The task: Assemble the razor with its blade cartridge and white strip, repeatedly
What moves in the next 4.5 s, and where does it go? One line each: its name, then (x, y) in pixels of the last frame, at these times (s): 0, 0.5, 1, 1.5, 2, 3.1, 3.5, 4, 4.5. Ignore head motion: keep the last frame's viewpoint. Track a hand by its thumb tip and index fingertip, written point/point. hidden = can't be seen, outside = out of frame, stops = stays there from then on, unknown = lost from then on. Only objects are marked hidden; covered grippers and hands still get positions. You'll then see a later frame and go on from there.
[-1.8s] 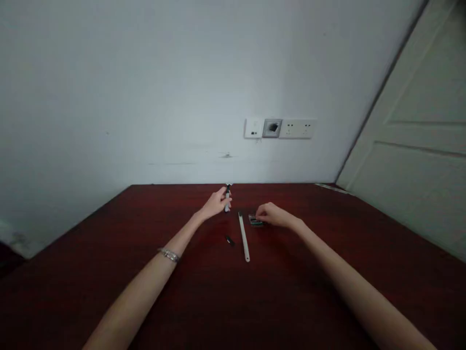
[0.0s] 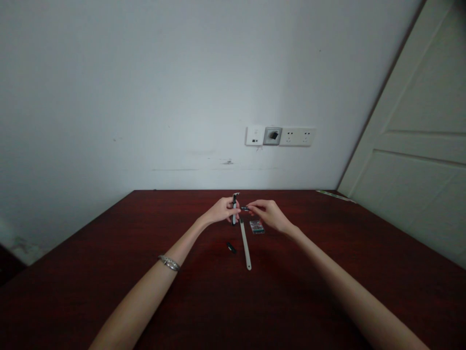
razor blade cartridge: (245, 208) (245, 210) (243, 208) (244, 208) (244, 204) (240, 194) stops
left hand: (243, 211)/(239, 210) (242, 212)/(239, 211) (241, 210)/(239, 209) (241, 211)/(238, 210) (239, 205)/(238, 204) (249, 215)/(245, 208) (248, 214)/(245, 207) stops
right hand: (250, 207)/(246, 210) (248, 209)/(244, 212) (248, 210)/(244, 207) (250, 210)/(245, 207) (251, 206)/(247, 204) (245, 197)/(243, 194) stops

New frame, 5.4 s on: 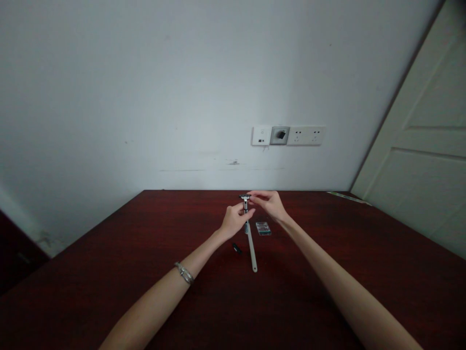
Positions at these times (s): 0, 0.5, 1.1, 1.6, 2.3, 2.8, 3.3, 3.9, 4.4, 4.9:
grey and black razor handle: (246, 213) (246, 213) (245, 213) (242, 210) (239, 203) (240, 206) (242, 206) (242, 228) (240, 231) (235, 235)
razor blade cartridge: (245, 196) (245, 196) (244, 197) (242, 192) (236, 186) (237, 188) (238, 190) (240, 213) (239, 216) (234, 220)
razor blade cartridge: (237, 249) (237, 249) (237, 249) (237, 249) (237, 249) (237, 249) (237, 249) (237, 249) (234, 250) (222, 255)
left hand: (254, 211)/(254, 208) (253, 210)/(254, 207) (252, 210)/(253, 207) (249, 207)/(248, 207) (242, 195)/(244, 194) (242, 198)/(245, 196) (238, 199)/(244, 209) (233, 250)/(236, 245) (231, 247)/(235, 248) (217, 255)/(222, 255)
right hand: (250, 198)/(248, 195) (251, 198)/(247, 196) (250, 198)/(246, 196) (254, 196)/(250, 189) (242, 210)/(239, 206) (240, 214)/(243, 217) (244, 216)/(249, 221) (239, 233)/(246, 234) (237, 236)/(244, 236) (232, 239)/(238, 239)

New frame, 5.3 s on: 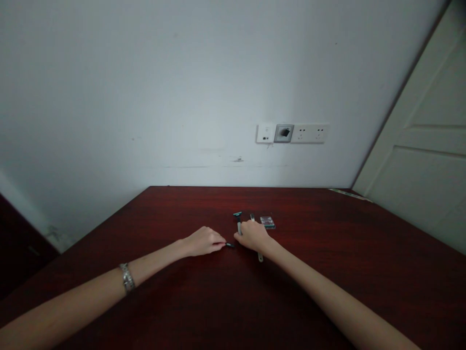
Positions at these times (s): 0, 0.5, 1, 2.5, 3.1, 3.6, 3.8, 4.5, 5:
razor blade cartridge: (229, 245) (233, 233) (249, 207) (271, 220) (270, 221) (269, 221) hidden hidden hidden
left hand: (224, 245)/(226, 248) (228, 234)/(232, 238) (244, 206)/(243, 212) (237, 196)/(237, 202) (237, 198)/(237, 204) (240, 200)/(239, 204) (240, 199)/(239, 205) (237, 210)/(232, 213) (239, 226)/(233, 228)
right hand: (237, 232)/(242, 233) (245, 217)/(247, 223) (260, 214)/(255, 207) (279, 220)/(278, 220) (277, 221)/(275, 221) (276, 221)/(274, 221) (275, 220)/(274, 221) (275, 213)/(276, 215) (274, 219)/(275, 223)

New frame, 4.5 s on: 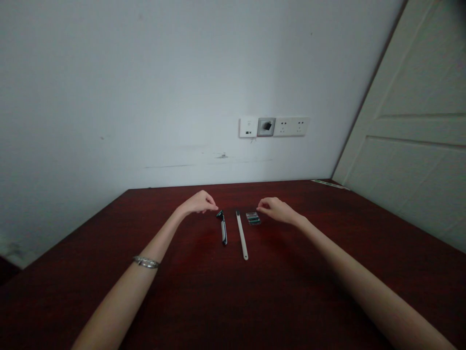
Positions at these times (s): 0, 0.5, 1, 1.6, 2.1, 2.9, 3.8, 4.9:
grey and black razor handle: (224, 228) (224, 228) (224, 230) (225, 226) (233, 209) (273, 192) (324, 212) (324, 214)
razor blade cartridge: (220, 213) (220, 213) (221, 210) (223, 207) (231, 188) (269, 176) (317, 200) (312, 201)
left hand: (218, 209)/(215, 212) (222, 226)/(216, 227) (227, 224)/(222, 227) (227, 220)/(224, 223) (233, 202)/(229, 202) (246, 202)/(236, 212) (242, 220)/(236, 229) (245, 231)/(238, 234)
right hand: (258, 208)/(260, 211) (256, 215)/(258, 220) (255, 229)/(258, 236) (251, 229)/(255, 238) (228, 224)/(241, 224) (273, 202)/(279, 207) (325, 218)/(336, 227) (281, 227)/(291, 237)

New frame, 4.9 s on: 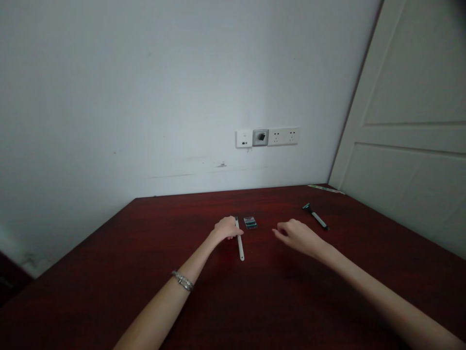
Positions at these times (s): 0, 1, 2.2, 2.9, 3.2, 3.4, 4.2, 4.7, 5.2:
long white strip with dark tip: (240, 239) (243, 221) (339, 213) (335, 220) stops
clear plastic cartridge case: (250, 223) (250, 223) (250, 223) (250, 223) (250, 222) (250, 222) (276, 230) (282, 232) (336, 215)
left hand: (242, 235)/(236, 238) (245, 218)/(241, 220) (250, 213)/(246, 210) (252, 232)/(248, 217) (251, 232)/(248, 218) (251, 231)/(247, 218) (274, 242)/(272, 227) (282, 245)/(279, 229) (258, 218)/(257, 215)
right hand: (274, 230)/(284, 239) (247, 236)/(258, 238) (344, 226)/(350, 233) (340, 228)/(347, 235) (340, 226)/(348, 234) (337, 222)/(344, 230) (284, 244)/(280, 226) (291, 244)/(285, 231) (344, 223)/(337, 215)

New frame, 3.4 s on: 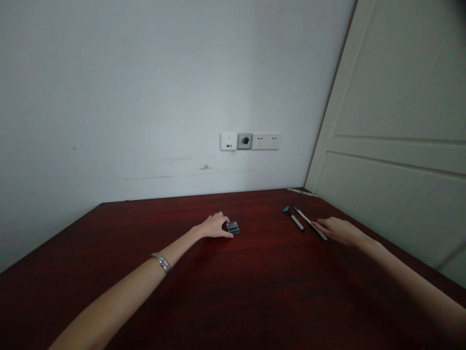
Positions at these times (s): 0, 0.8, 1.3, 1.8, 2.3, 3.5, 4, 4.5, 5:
clear plastic cartridge case: (233, 227) (258, 236) (264, 238) (312, 218) (318, 220) hidden (317, 222) stops
left hand: (234, 238)/(230, 224) (256, 248)/(255, 232) (264, 251)/(261, 234) (241, 223)/(240, 220) (237, 221)/(237, 221) (197, 216)/(196, 215) (191, 215)/(195, 217) (191, 222)/(192, 215) (192, 222)/(192, 216)
right hand: (313, 225)/(319, 232) (266, 251)/(262, 232) (272, 249)/(267, 236) (319, 226)/(313, 218) (326, 223)/(317, 217) (273, 202)/(272, 192) (233, 227)/(233, 217) (236, 226)/(235, 214) (237, 225)/(237, 213)

